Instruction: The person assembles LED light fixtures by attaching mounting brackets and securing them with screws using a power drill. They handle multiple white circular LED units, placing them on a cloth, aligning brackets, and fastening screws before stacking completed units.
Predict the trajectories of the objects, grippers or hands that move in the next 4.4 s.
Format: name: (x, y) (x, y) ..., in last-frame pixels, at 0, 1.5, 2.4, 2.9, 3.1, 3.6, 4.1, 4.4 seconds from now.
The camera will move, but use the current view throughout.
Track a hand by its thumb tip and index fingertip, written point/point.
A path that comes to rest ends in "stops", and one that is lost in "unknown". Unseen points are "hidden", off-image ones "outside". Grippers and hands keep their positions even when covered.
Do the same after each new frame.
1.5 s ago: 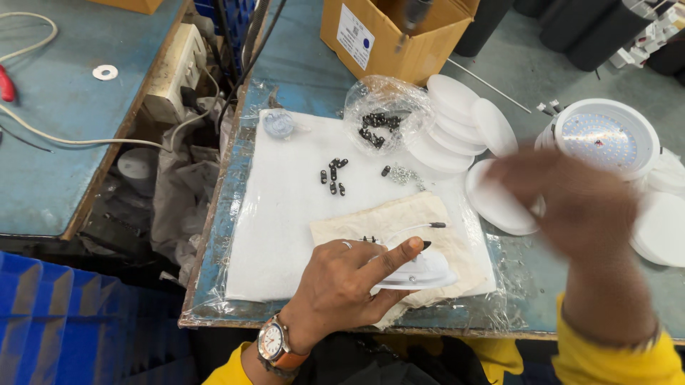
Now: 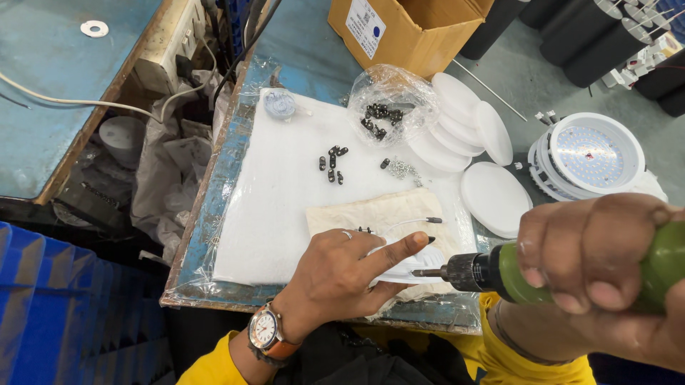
round white LED fixture with cable: (396, 264) (375, 263) (381, 283) (376, 275) (379, 270) (394, 267) (389, 273) (388, 272)
green electric screwdriver: (578, 269) hidden outside stops
left hand: (407, 285)/(422, 227) (401, 287)/(381, 229) (386, 320)/(404, 247) (379, 312)/(389, 247) (380, 309)/(388, 249) (399, 293)/(411, 228) (406, 293)/(414, 226) (405, 289)/(415, 224)
right hand: (683, 291)/(642, 272) (394, 272)/(393, 237) (425, 189)/(416, 196) (430, 178)/(429, 175) (433, 183)/(432, 179) (444, 180)/(444, 180) (413, 280)/(409, 271) (416, 275)/(409, 267)

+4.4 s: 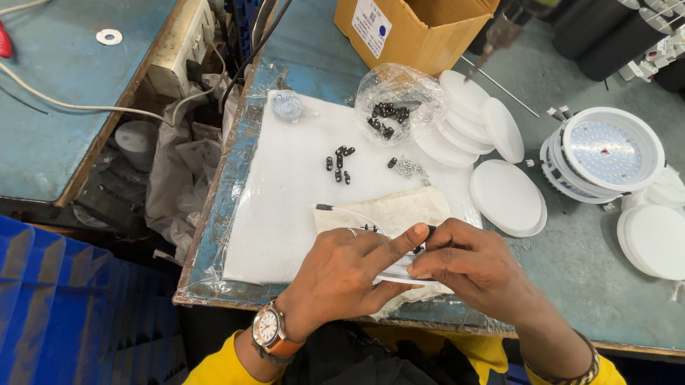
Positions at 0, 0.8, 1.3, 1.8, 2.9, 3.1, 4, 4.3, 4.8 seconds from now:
round white LED fixture with cable: (394, 269) (404, 261) (413, 266) (413, 267) (394, 281) (371, 298) (374, 254) (370, 247) (373, 248)
green electric screwdriver: (519, 13) outside (604, 286) (596, 261) (630, 200) (617, 207) hidden hidden hidden
left hand: (412, 286)/(421, 221) (415, 285)/(430, 222) (427, 291)/(442, 223) (428, 292)/(445, 224) (389, 305)/(424, 262) (357, 313)/(381, 287) (325, 231)/(344, 210) (371, 304)/(372, 252) (388, 301)/(374, 260)
right hand: (423, 273)/(416, 265) outside (666, 289)/(684, 256) (631, 265)/(662, 221) (672, 213)/(631, 188) (684, 210)/(611, 195) (382, 244)/(383, 240) (380, 231)/(384, 231) (378, 232)/(381, 234)

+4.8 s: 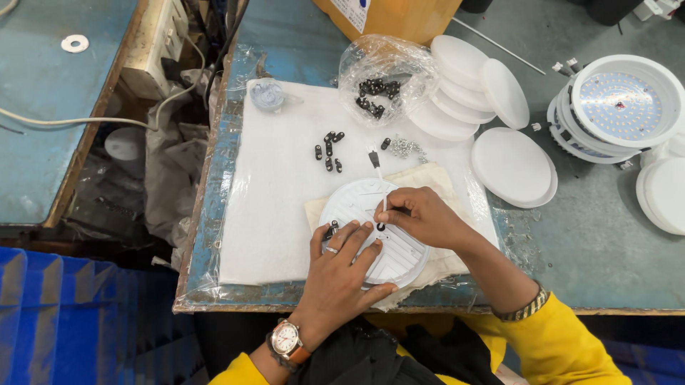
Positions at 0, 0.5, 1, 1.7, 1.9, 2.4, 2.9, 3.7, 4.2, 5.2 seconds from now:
small black cable clamp: (338, 165) (338, 165) (338, 165) (338, 165) (341, 162) (393, 204) (387, 236) stops
left hand: (394, 288)/(376, 247) (396, 287)/(377, 247) (399, 288)/(373, 227) (399, 288)/(388, 248) (400, 287)/(389, 252) (396, 293)/(389, 260) (401, 295)/(395, 262) (400, 291)/(395, 259) (401, 292)/(394, 260) (376, 246)/(379, 243)
right hand: (378, 218)/(381, 219) (386, 226)/(388, 220) (393, 245)/(392, 238) (387, 173)/(378, 167) (351, 165)/(339, 162) (393, 206)/(391, 201) (395, 236)/(391, 233) (403, 239)/(391, 231) (406, 243)/(391, 237) (472, 157)/(471, 139)

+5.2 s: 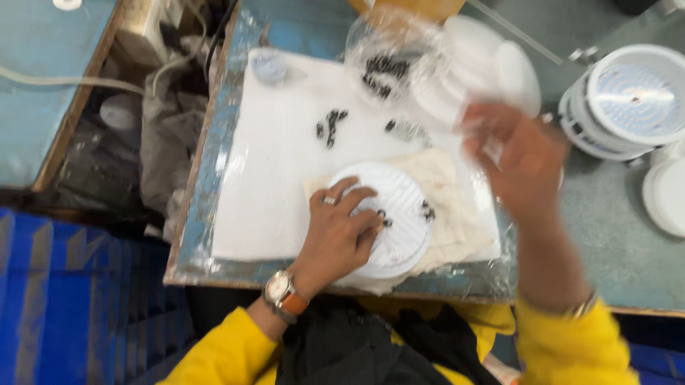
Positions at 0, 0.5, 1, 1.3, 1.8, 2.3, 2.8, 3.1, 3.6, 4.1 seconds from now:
green electric screwdriver: hidden hidden hidden (559, 172) (557, 176) (565, 186) (563, 183) (564, 191) (562, 193) (551, 178)
left hand: (372, 230)/(376, 227) (378, 230)/(378, 226) (379, 229)/(379, 226) (379, 232)/(379, 230) (380, 232)/(380, 233) (399, 247)/(383, 225) (402, 247)/(385, 221) (402, 248)/(384, 222) (402, 248)/(387, 219) (402, 249)/(390, 212)

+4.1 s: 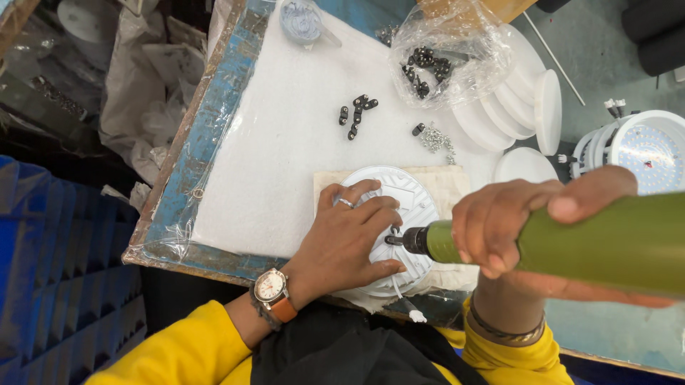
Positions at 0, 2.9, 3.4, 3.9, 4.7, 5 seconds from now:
green electric screwdriver: (578, 241) hidden (666, 4) stops
cream cloth: (398, 230) (398, 230) (398, 230) (398, 230) (390, 237) (426, 250)
left hand: (397, 268)/(394, 226) outside unknown

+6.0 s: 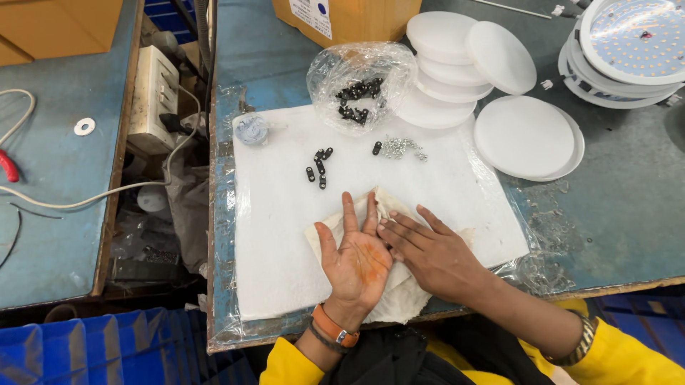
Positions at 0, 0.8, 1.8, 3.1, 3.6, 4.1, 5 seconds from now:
cream cloth: (387, 257) (402, 263) (412, 246) (444, 255) (450, 266) (410, 308) (411, 289)
left hand: (314, 226)/(351, 190) (312, 229)/(362, 199) (306, 213)/(356, 167) (444, 263)/(465, 252) (424, 293)/(447, 289) (429, 357)/(411, 333) (425, 353)/(398, 337)
right hand: (400, 256)/(383, 228) (396, 235)/(375, 223) (435, 221)/(431, 194) (446, 228)/(422, 216) (475, 219)/(470, 237) (430, 276)/(399, 262) (425, 268)/(409, 247)

